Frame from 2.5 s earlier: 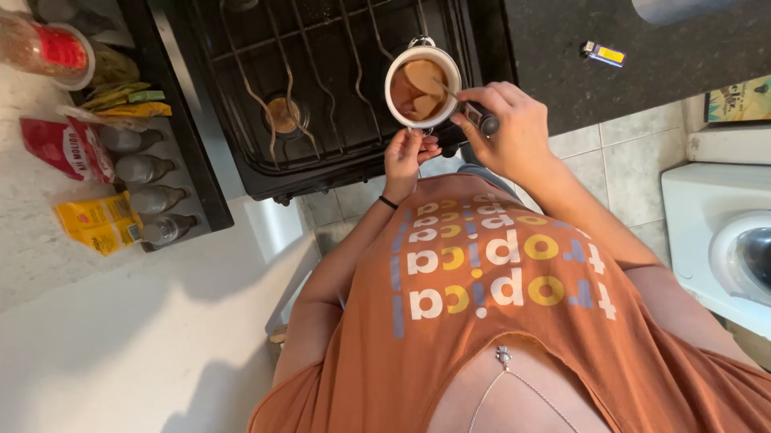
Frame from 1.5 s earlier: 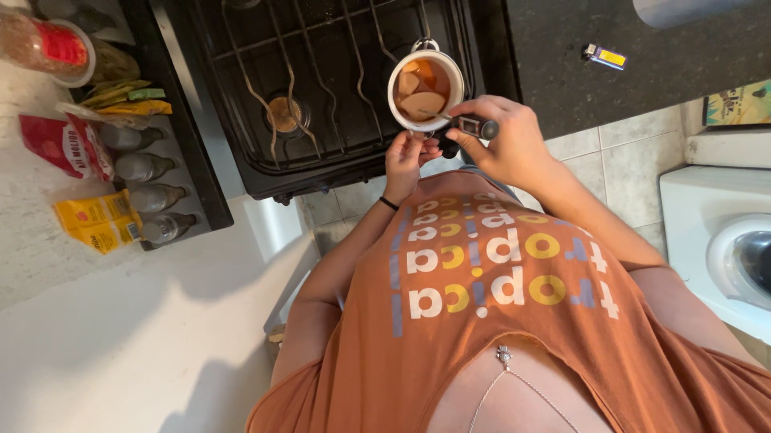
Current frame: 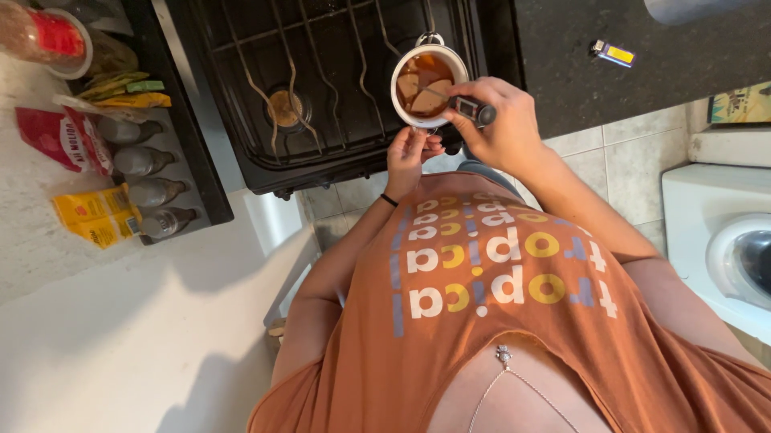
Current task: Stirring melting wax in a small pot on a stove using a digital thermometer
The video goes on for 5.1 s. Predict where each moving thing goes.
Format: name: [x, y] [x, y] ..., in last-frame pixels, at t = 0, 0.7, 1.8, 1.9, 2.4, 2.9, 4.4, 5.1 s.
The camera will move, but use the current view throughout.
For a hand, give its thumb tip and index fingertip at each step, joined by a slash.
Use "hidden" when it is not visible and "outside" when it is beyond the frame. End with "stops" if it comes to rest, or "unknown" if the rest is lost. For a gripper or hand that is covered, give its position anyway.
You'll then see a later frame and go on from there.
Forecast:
black digital probe thermometer: [466, 108] [469, 100] [489, 89] [491, 91] [495, 92] [486, 91] [469, 79] [474, 67]
right hand: [443, 114]/[452, 93] [447, 105]/[453, 85] [467, 91]/[476, 76] [468, 93]/[476, 79] [472, 93]/[482, 79] [463, 94]/[473, 80] [451, 85]/[460, 69] [452, 70]/[464, 59]

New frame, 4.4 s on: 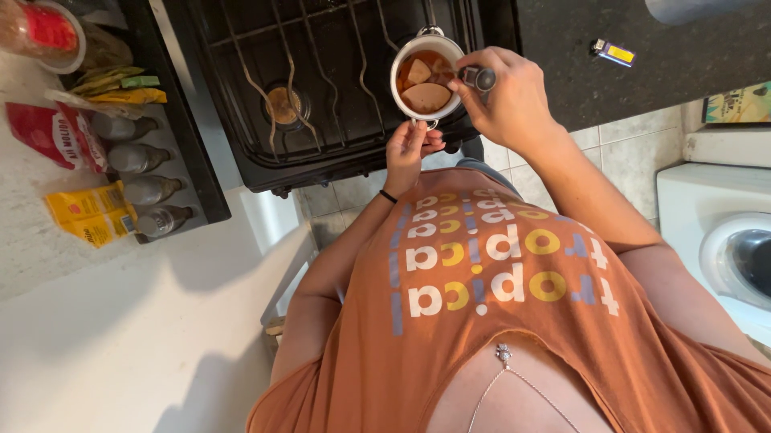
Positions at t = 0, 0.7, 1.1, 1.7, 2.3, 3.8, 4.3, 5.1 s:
black digital probe thermometer: [471, 77] [477, 65] [499, 107] [488, 97] [486, 96] [441, 34] [459, 39] [450, 23]
right hand: [453, 83]/[462, 66] [454, 68]/[467, 57] [479, 108]/[481, 87] [467, 99]/[471, 81] [464, 98]/[467, 82] [424, 54]/[438, 38] [436, 57]/[452, 39] [429, 43]/[442, 30]

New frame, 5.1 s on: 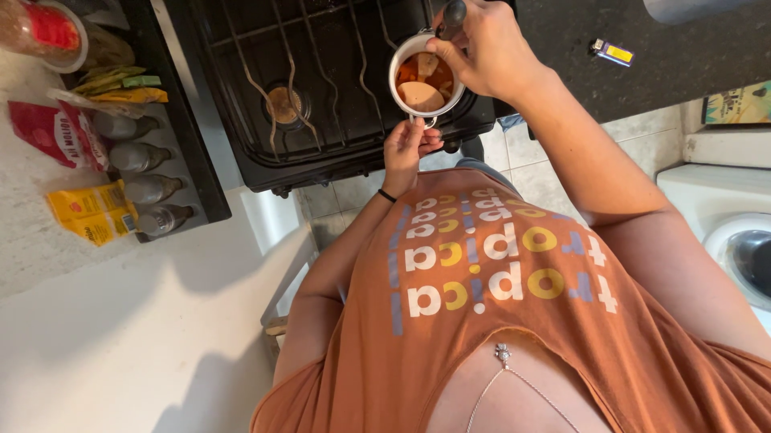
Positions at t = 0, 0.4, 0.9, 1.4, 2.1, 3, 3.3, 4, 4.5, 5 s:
black digital probe thermometer: [449, 23] [457, 29] [472, 33] [474, 40] [457, 41] [470, 44] [468, 41] [455, 39] [493, 13] [480, 35]
right hand: [428, 43]/[442, 29] [433, 47]/[448, 36] [445, 50]/[461, 33] [447, 56]/[460, 42] [438, 58]/[451, 46] [444, 61]/[457, 44] [442, 59]/[454, 42] [434, 55]/[449, 42] [470, 8]/[485, 12] [453, 47]/[470, 37]

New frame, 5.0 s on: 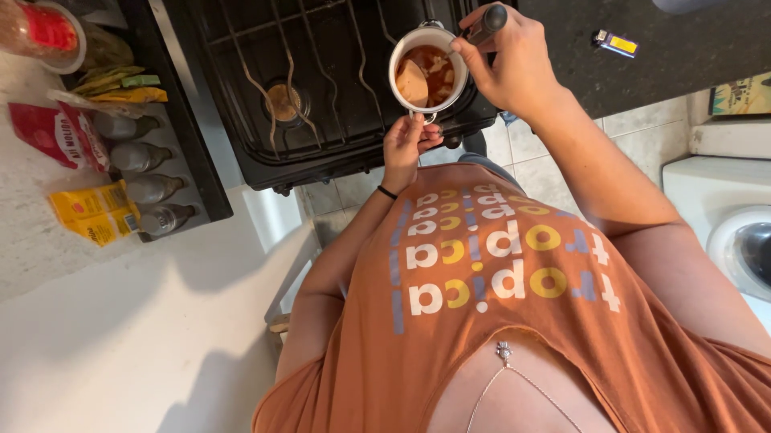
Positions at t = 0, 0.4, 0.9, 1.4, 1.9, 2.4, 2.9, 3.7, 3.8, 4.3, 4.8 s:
black digital probe thermometer: [479, 29] [466, 36] [495, 10] [480, 42] [462, 40] [486, 43] [474, 57] [476, 62] [473, 73] [486, 76] [482, 84]
right hand: [451, 42]/[469, 31] [443, 50]/[457, 36] [473, 5]/[489, 12] [453, 54]/[466, 44] [438, 52]/[453, 40] [454, 55]/[470, 42] [448, 68]/[463, 57] [454, 70]/[462, 51] [453, 81]/[463, 63] [461, 87]/[468, 75] [461, 93]/[470, 81]

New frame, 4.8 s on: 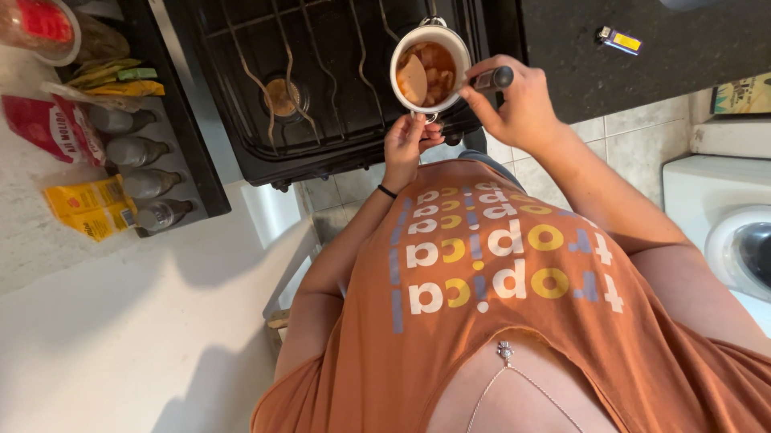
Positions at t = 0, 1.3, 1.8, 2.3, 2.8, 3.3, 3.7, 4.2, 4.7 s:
black digital probe thermometer: [484, 81] [494, 60] [497, 61] [498, 132] [510, 124] [524, 120] stops
right hand: [463, 90]/[472, 78] [468, 69]/[478, 60] [473, 66]/[479, 55] [474, 129]/[479, 112] [484, 119]/[490, 106] [495, 114]/[503, 101] stops

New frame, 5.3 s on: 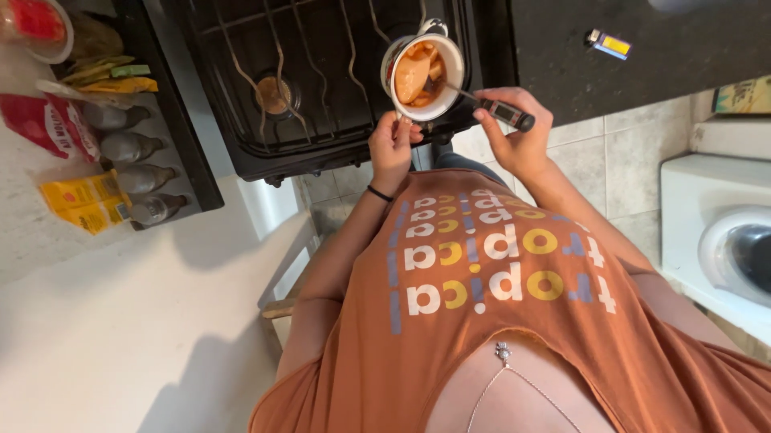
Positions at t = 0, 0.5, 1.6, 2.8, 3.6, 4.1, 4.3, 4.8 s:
black digital probe thermometer: [504, 112] [502, 102] [496, 110] [443, 59] [404, 41] [445, 29] [461, 62] [467, 122]
small white enamel pot: [425, 76] [422, 74] [423, 71] [416, 66] [414, 60] [414, 61] [416, 66] [420, 82]
left hand: [405, 117]/[409, 120] [403, 116]/[410, 119] [402, 113]/[408, 117] [397, 108]/[405, 117] [396, 102]/[402, 115] [395, 102]/[402, 115] [397, 108]/[403, 116] [399, 118]/[406, 120]
right hand: [477, 109]/[485, 95] [475, 101]/[479, 88] [470, 106]/[476, 92] [420, 68]/[432, 50] [385, 58]/[405, 42] [414, 41]/[431, 28] [437, 68]/[448, 53] [446, 118]/[449, 102]

